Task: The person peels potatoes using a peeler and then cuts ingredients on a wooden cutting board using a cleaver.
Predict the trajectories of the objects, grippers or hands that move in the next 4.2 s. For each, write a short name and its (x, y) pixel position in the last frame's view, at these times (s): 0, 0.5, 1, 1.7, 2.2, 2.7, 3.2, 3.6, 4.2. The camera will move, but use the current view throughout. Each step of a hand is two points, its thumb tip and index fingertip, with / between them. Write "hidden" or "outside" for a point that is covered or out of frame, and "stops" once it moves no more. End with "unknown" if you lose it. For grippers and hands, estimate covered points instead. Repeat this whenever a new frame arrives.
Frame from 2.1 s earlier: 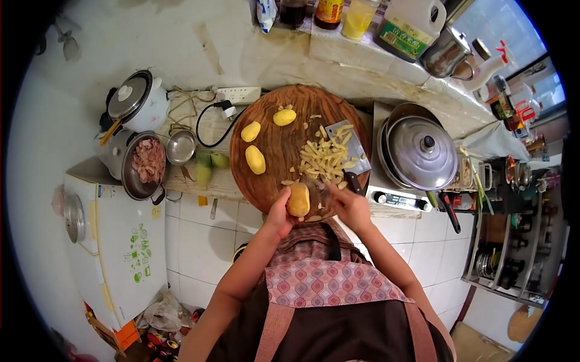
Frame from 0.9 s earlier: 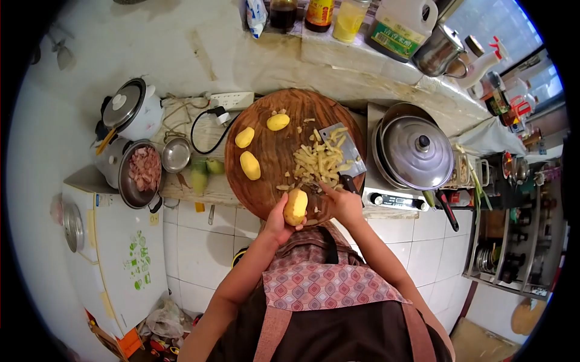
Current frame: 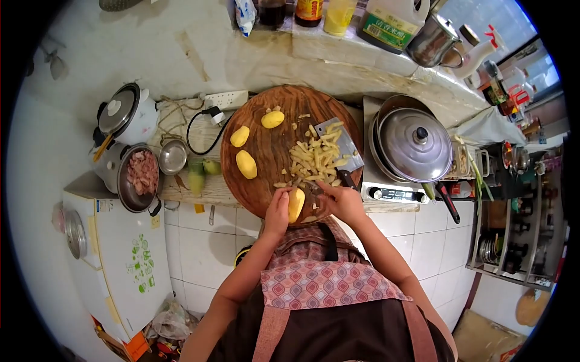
large oval potato: (295, 205) (294, 209) (291, 205) (291, 199) (291, 202) (291, 199) (282, 193) (285, 203) (285, 202)
metal vegetable peeler: (314, 186) (318, 189) (315, 189) (308, 193) (324, 182) (312, 188) (302, 199) (321, 179) (298, 204)
left hand: (284, 194)/(290, 190) (306, 218)/(297, 198) (303, 217)/(296, 195) (302, 207)/(286, 186) (300, 215)/(287, 191) (293, 208)/(285, 187) (272, 185)/(287, 184) (277, 192)/(295, 195) (274, 190)/(290, 192)
right hand: (321, 198)/(318, 181) (326, 200)/(322, 184) (326, 201)/(325, 181) (322, 203)/(317, 185) (331, 194)/(331, 177) (322, 202)/(320, 185) (315, 211)/(311, 192) (323, 192)/(325, 176) (313, 218)/(308, 198)

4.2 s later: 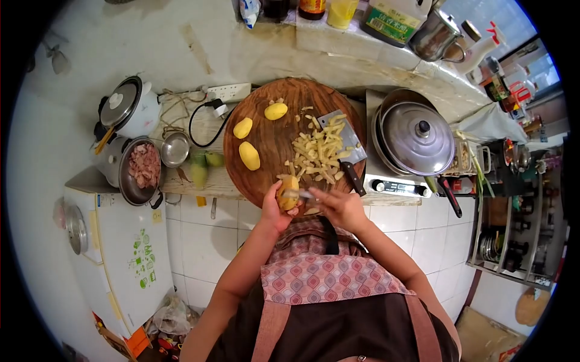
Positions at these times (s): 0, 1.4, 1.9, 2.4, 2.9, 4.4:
large oval potato: (288, 193) (290, 198) (294, 195) (288, 181) (291, 188) (289, 195)

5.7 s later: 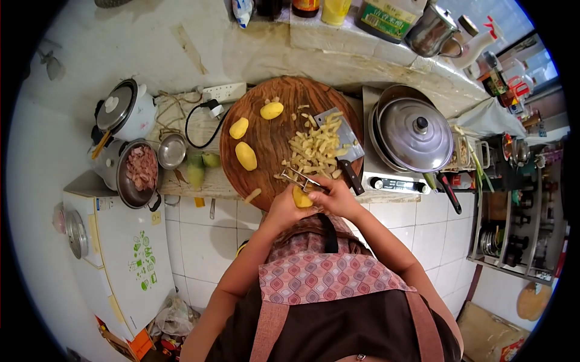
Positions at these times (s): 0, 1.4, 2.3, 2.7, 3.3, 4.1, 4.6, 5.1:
large oval potato: (303, 195) (286, 195) stops
metal vegetable peeler: (303, 180) (297, 190) (314, 176) (311, 178) (315, 177) (316, 179) (304, 185) (302, 185)
left hand: (317, 209)/(305, 186) (295, 205)/(285, 188) (285, 198)/(280, 184) (281, 194)/(278, 183) stops
right hand: (311, 192)/(309, 176) (310, 200)/(305, 183) (322, 187)/(320, 171) (318, 191)/(316, 173) (323, 190)/(321, 175) (322, 187)/(322, 172) (319, 200)/(315, 182) (313, 199)/(311, 182)

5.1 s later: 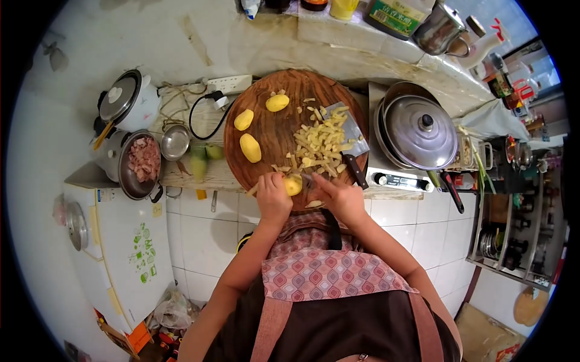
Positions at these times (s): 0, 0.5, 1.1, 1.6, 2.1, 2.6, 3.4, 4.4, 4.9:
large oval potato: (292, 185) (291, 186) (289, 180) (292, 191) (287, 191) (287, 190) (293, 191) (276, 191) (234, 130)
metal vegetable peeler: (307, 178) (318, 173) (323, 171) (325, 166) (303, 181) (305, 178) (309, 175) (319, 115) (317, 92)
left hand: (281, 186)/(281, 175) (281, 187)/(280, 177) (294, 191)/(285, 173) (292, 200)/(295, 178) (278, 174)/(300, 178) (279, 177)/(297, 176) (280, 175)/(299, 184) (276, 183)/(273, 178) (240, 134)/(230, 120)
right hand: (318, 192)/(316, 175) (324, 185)/(323, 169) (328, 184)/(331, 168) (332, 179)/(334, 163) (319, 191)/(316, 173) (317, 191)/(316, 171) (319, 189)/(314, 172) (326, 133)/(323, 116) (332, 118)/(335, 106)

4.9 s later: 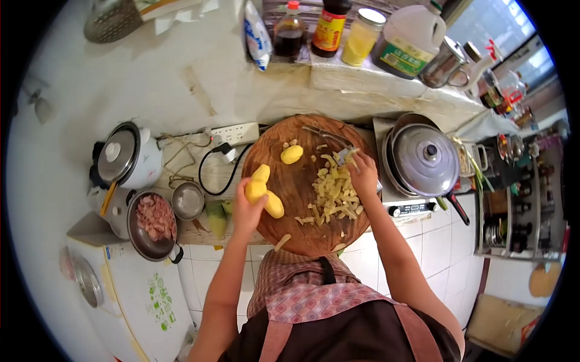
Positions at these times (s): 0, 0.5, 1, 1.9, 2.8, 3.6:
large oval potato: (256, 190) (279, 155) (278, 162) stops
cleaver with dark handle: (357, 170) (362, 182) (368, 206) (369, 197) (360, 226) (371, 227)
left hand: (265, 197)/(252, 181) (286, 160)/(275, 141) (363, 215)/(365, 192) (343, 197)/(336, 177) (352, 213)/(357, 197) (347, 220)/(360, 205)
right hand: (348, 166)/(351, 154) (362, 218)/(373, 211) (380, 249)/(387, 244) (378, 237)/(383, 237) (385, 262)/(386, 256) (372, 258)/(372, 262)

